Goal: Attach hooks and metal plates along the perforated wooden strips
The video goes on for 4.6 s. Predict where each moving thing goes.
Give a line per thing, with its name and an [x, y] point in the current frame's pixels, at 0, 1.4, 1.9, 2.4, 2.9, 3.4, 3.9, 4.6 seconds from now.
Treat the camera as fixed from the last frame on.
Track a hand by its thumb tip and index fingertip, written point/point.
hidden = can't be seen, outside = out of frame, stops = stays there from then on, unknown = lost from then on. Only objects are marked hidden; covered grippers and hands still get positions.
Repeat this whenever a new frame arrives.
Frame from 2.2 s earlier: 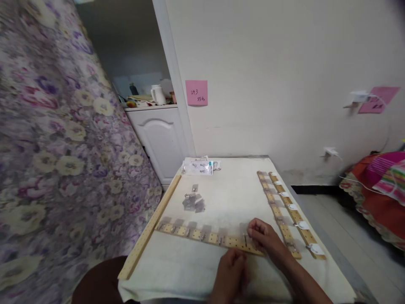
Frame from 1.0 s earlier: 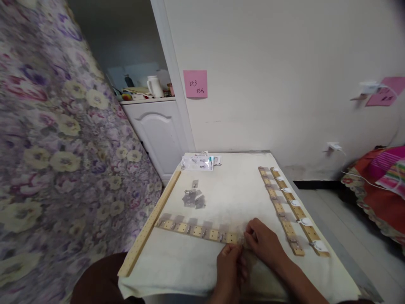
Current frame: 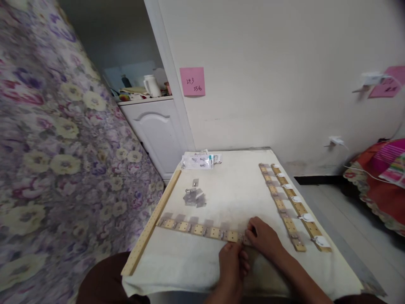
left hand: [241, 243]/[242, 249] [241, 243]/[242, 248] [241, 243]/[241, 248] [241, 243]/[242, 248] [243, 249]/[244, 252] [213, 221]/[214, 227] [200, 209]/[202, 207] [204, 205]/[202, 203]
right hand: [250, 231]/[251, 233] [246, 233]/[247, 227] [246, 234]/[246, 227] [245, 235]/[243, 224] [272, 210]/[269, 208] [263, 217]/[260, 216] [260, 217]/[258, 218] [260, 217]/[257, 217]

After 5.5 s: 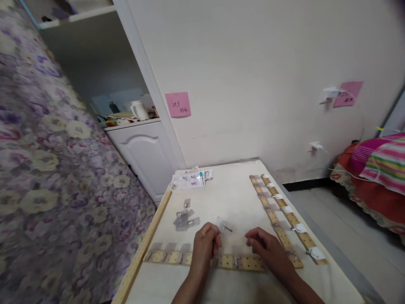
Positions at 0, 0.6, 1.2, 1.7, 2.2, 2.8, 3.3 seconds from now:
clear adhesive hook: [224, 225] [255, 256] [259, 261] stops
left hand: [216, 228]/[219, 236] [247, 246]/[247, 258] [266, 281]/[269, 288] [263, 271]/[265, 277] [263, 271]/[267, 278] [264, 268]/[268, 278] [264, 267]/[268, 278]
right hand: [250, 238]/[248, 239] [255, 244]/[259, 247] [260, 252]/[262, 254] [262, 251]/[264, 253] [263, 251]/[260, 250] [263, 257]/[259, 251] [262, 258]/[259, 251]

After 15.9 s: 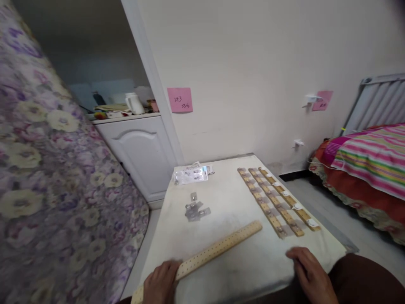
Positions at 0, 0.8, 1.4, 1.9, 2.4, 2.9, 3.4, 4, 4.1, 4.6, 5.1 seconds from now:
plain perforated wooden strip: [202, 257] [209, 260] [213, 261] [208, 262] [204, 269] stops
clear adhesive hook: hidden hidden hidden hidden [192, 220] [187, 225] [165, 263] [158, 278] [157, 281] [143, 294] [147, 295]
left hand: [173, 280]/[181, 267] [185, 275]/[192, 261] [185, 277]/[194, 262] [174, 265]/[179, 252] [146, 261]/[151, 258] [147, 259]/[151, 258] [146, 274]/[155, 273] [150, 279]/[151, 288] [148, 281]/[147, 292] [134, 297]/outside [137, 298]/outside

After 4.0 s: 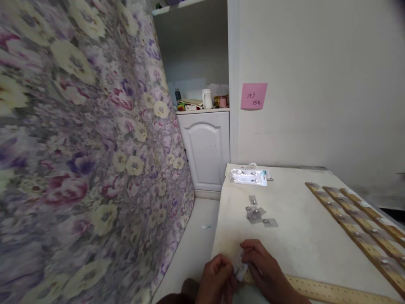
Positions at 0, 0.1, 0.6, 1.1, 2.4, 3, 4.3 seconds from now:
clear adhesive hook: [240, 266] [239, 269] [222, 273] [221, 275] [222, 269] stops
left hand: [232, 262]/[230, 272] [229, 263]/[227, 274] [217, 272]/[215, 284] [215, 274]/[215, 288] [217, 274]/[214, 290] [217, 273]/[216, 289] [210, 275]/[211, 287]
right hand: [251, 262]/[243, 264] [252, 261]/[242, 258] [239, 258]/[235, 257] [229, 264]/[225, 260] [227, 259]/[223, 256] [226, 265]/[223, 257] [248, 255]/[244, 253]

